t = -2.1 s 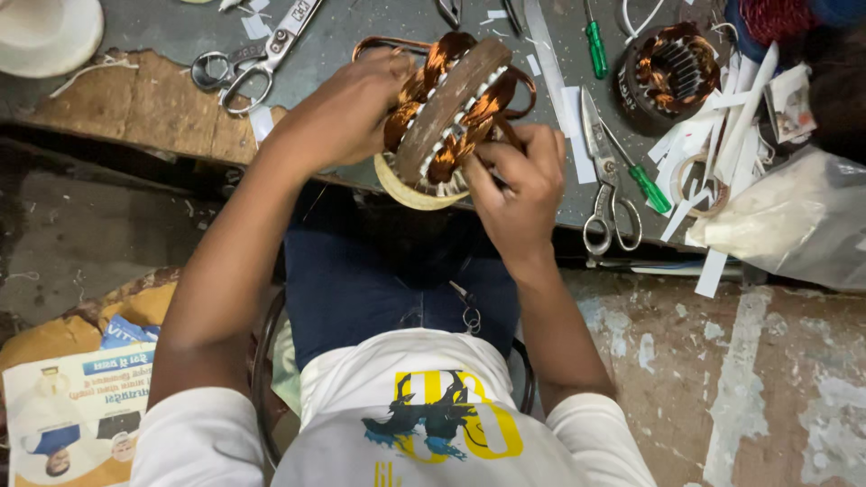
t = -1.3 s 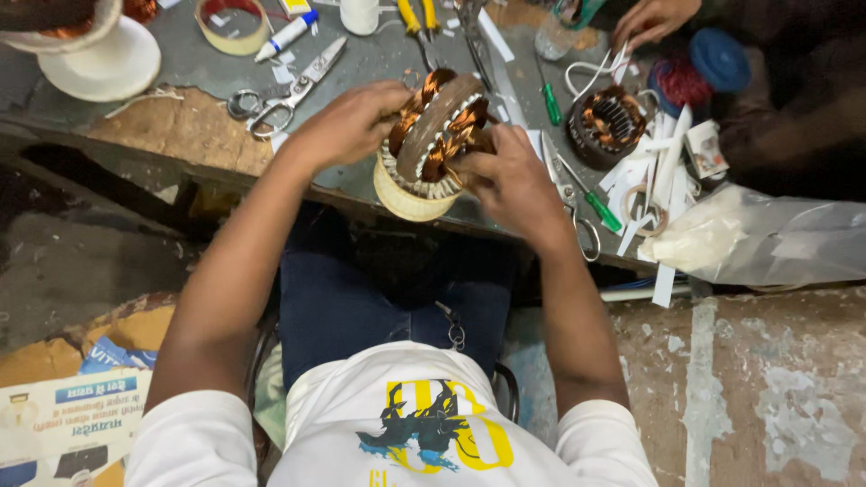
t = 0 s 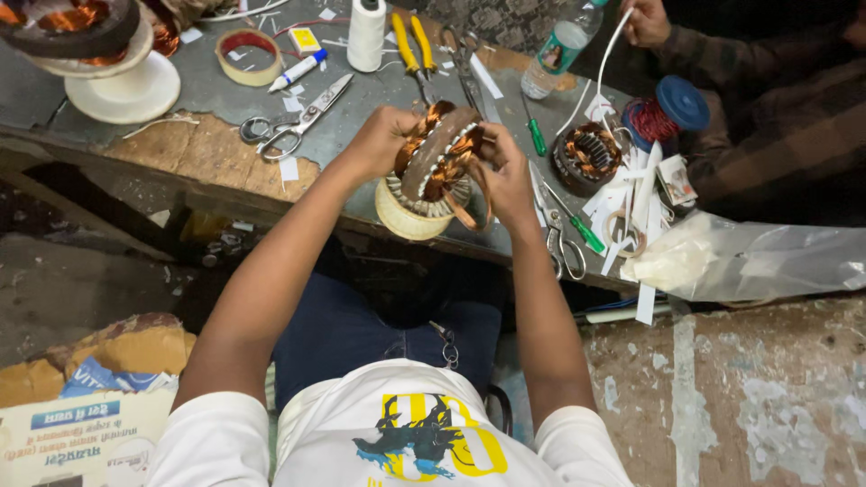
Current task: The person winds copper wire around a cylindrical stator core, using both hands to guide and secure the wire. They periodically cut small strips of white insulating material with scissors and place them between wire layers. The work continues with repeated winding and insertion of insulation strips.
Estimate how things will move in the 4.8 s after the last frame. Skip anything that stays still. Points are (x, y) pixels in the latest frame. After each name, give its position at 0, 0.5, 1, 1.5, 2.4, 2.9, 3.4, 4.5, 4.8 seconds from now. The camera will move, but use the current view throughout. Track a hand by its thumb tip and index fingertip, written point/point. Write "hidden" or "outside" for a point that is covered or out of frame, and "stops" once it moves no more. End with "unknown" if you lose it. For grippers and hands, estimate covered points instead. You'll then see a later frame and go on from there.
small white insulation paper piece: hidden hidden hidden hidden hidden hidden (504, 210) (449, 281) (449, 262)
left hand: (421, 142)/(426, 145) (415, 157)/(433, 139) (412, 146)/(431, 137) (402, 155)/(422, 126) (397, 157)/(421, 118) (426, 143)/(429, 132) (353, 161)/(352, 154) (437, 283)/(443, 271) (428, 264)/(428, 260)
right hand: (466, 158)/(470, 125) (476, 168)/(471, 154) (464, 167)/(466, 162) (461, 164)/(474, 161) (462, 166)/(460, 160) (463, 161)/(471, 170) (503, 223)/(508, 207) (452, 287)/(453, 276) (457, 268)/(458, 265)

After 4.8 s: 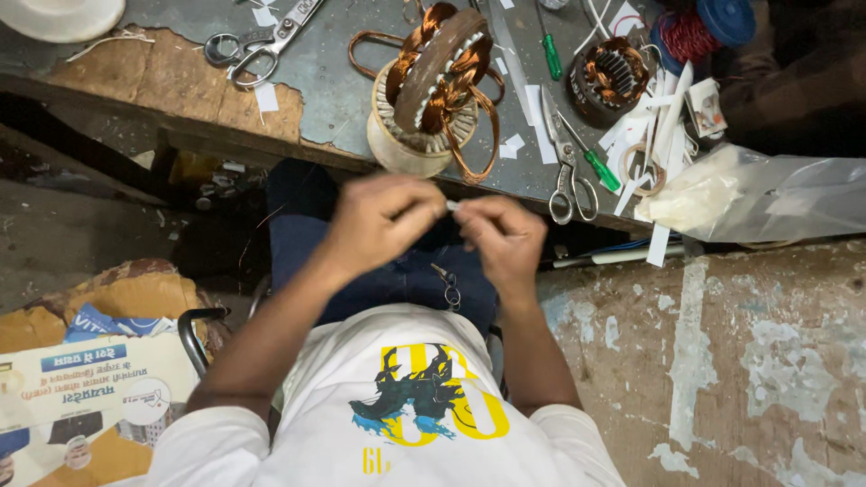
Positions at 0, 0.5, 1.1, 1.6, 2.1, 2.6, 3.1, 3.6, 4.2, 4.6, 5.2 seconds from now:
stator core with copper windings: (441, 70) (438, 71) (439, 73) (439, 74) (436, 74) (436, 77) (458, 74) (447, 72) (444, 81) stops
copper wire coil loop: (474, 137) (474, 137) (474, 137) (474, 137) (474, 137) (474, 137) (467, 156) (450, 163) (455, 171) (455, 159) (465, 156)
left hand: (430, 206)/(430, 201) (413, 62)/(407, 52) (391, 61)/(426, 49) (399, 74)/(431, 43) (406, 76)/(429, 38) (430, 66)/(450, 31) (434, 130)/(439, 45) (451, 128)/(434, 56) (446, 137)/(410, 71) (416, 188)/(437, 183) (443, 190)/(449, 183)
right hand: (461, 212)/(463, 208) (474, 95)/(476, 86) (470, 94)/(473, 88) (465, 89)/(471, 97) (462, 84)/(482, 76) (457, 86)/(466, 60) (478, 138)/(483, 111) (483, 139)/(471, 123) (467, 192)/(459, 178) (458, 204)/(453, 204) (482, 199)/(490, 189)

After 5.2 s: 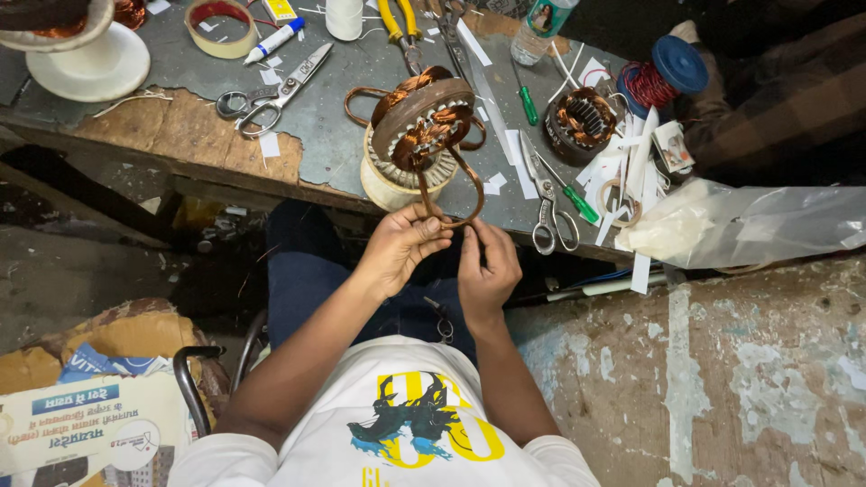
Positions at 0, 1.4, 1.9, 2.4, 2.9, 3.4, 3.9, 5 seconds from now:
stator core with copper windings: (422, 119) (422, 119) (422, 119) (422, 119) (422, 119) (422, 119) (421, 126) (408, 130)
copper wire coil loop: (452, 189) (450, 192) (449, 193) (448, 198) (451, 196) (454, 173) (432, 172) (438, 161)
left hand: (434, 221)/(439, 215) (436, 223)/(439, 215) (433, 223)/(438, 212) (438, 229)/(437, 218) (459, 252)/(476, 237) (440, 203)/(446, 189) (343, 85)/(329, 52) (377, 139)/(388, 125)
right hand: (470, 227)/(476, 218) (472, 230)/(474, 222) (475, 223)/(467, 217) (498, 213)/(473, 213) (438, 238)/(435, 210) (471, 173)/(482, 165) (433, 184)/(424, 160) (431, 180)/(425, 162)

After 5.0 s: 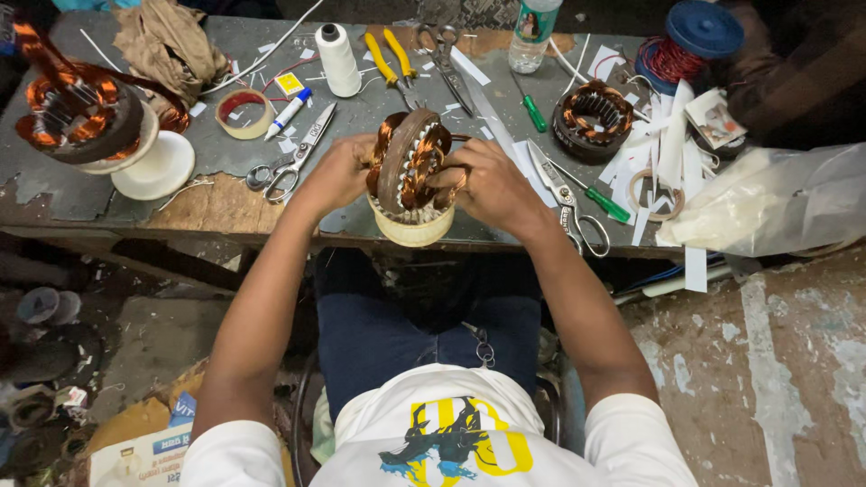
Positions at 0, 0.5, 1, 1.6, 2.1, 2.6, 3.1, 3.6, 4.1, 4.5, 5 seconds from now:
copper wire coil loop: (448, 181) (433, 167) hidden hidden hidden hidden hidden hidden hidden hidden hidden
small white insulation paper piece: (509, 202) (509, 202) (509, 202) (509, 202) (509, 202) (509, 202) (509, 202) (509, 202) (470, 241) (440, 270) (445, 272)
left hand: (387, 172)/(395, 157) (378, 164)/(391, 152) (386, 168)/(394, 157) (382, 175)/(375, 166) (371, 179)/(363, 173) (382, 173)/(385, 162) (384, 174)/(386, 166) (342, 198)/(347, 188) (454, 290)/(447, 260) (435, 276)/(440, 258) (436, 275)/(439, 265)
right hand: (443, 201)/(433, 185) (433, 190)/(433, 180) (428, 195)/(430, 181) (429, 192)/(435, 180) (431, 189)/(433, 176) (430, 186)/(436, 177) (453, 189)/(439, 187) (518, 208)/(518, 187) (475, 271)/(468, 261) (451, 278)/(451, 261) (452, 276)/(454, 266)

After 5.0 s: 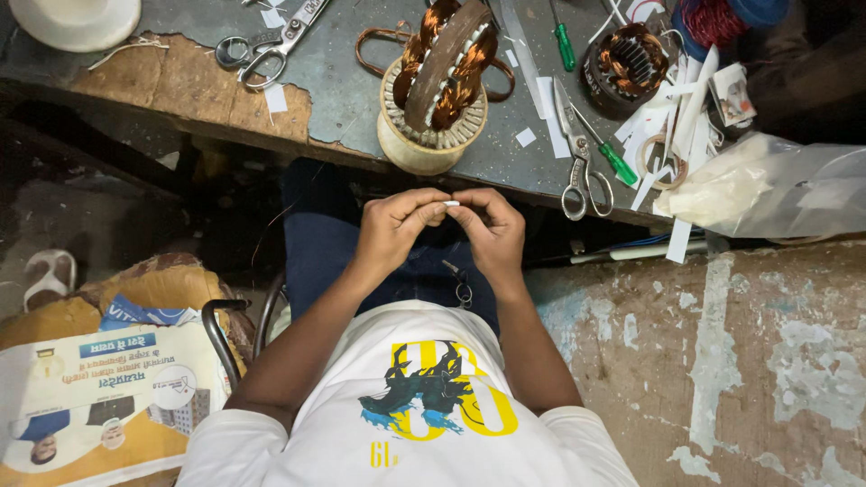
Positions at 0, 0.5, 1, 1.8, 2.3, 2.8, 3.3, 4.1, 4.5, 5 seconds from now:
stator core with copper windings: (442, 65) (442, 65) (448, 70) (442, 71) (443, 70) (441, 67) (469, 54) (467, 69) (461, 66) (457, 59)
small white insulation paper piece: (451, 203) (487, 121) hidden hidden hidden hidden hidden hidden hidden hidden
left hand: (439, 205)/(443, 195) (342, 80)/(344, 72) (389, 77)/(410, 37) (407, 92)/(420, 59) (411, 92)/(423, 57) (408, 85)/(419, 67) (428, 105)/outside (424, 72)/(438, 57) (421, 81)/(439, 65) (429, 58)/(446, 47)
right hand: (455, 209)/(458, 197) (498, 137)/(502, 126) (475, 111)/(476, 99) (471, 110)/(471, 103) (457, 109)/(463, 103) (468, 115)/(459, 106) (486, 80)/(500, 50) (492, 93)/(497, 65) (493, 81)/(487, 67) (488, 96)/(480, 81)

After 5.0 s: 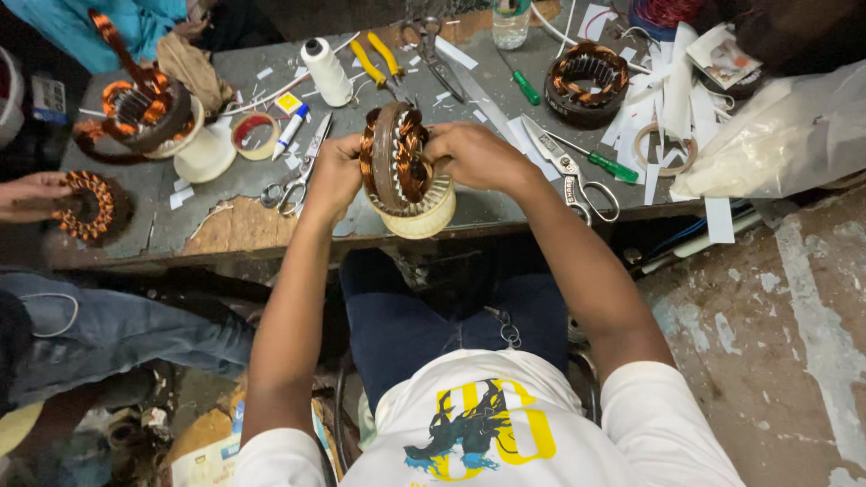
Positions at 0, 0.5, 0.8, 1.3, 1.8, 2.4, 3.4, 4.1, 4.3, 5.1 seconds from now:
small white insulation paper piece: (513, 176) (513, 176) (513, 176) (513, 176) (513, 176) (513, 176) (516, 175) (444, 259) (445, 259) hidden
left hand: (381, 161)/(391, 148) (383, 171)/(385, 154) (380, 169)/(379, 151) (379, 167)/(383, 139) (383, 172)/(386, 151) (388, 171)/(379, 150) (342, 195)/(344, 200) (439, 261)/(443, 245) (440, 267)/(443, 252) (381, 170)/(377, 160)
right hand: (437, 172)/(426, 164) (428, 164)/(423, 153) (427, 158)/(429, 149) (426, 158)/(429, 150) (427, 157)/(428, 149) (429, 163)/(436, 158) (495, 210)/(509, 186) (455, 262)/(451, 245) (453, 262)/(452, 250) (432, 162)/(430, 154)

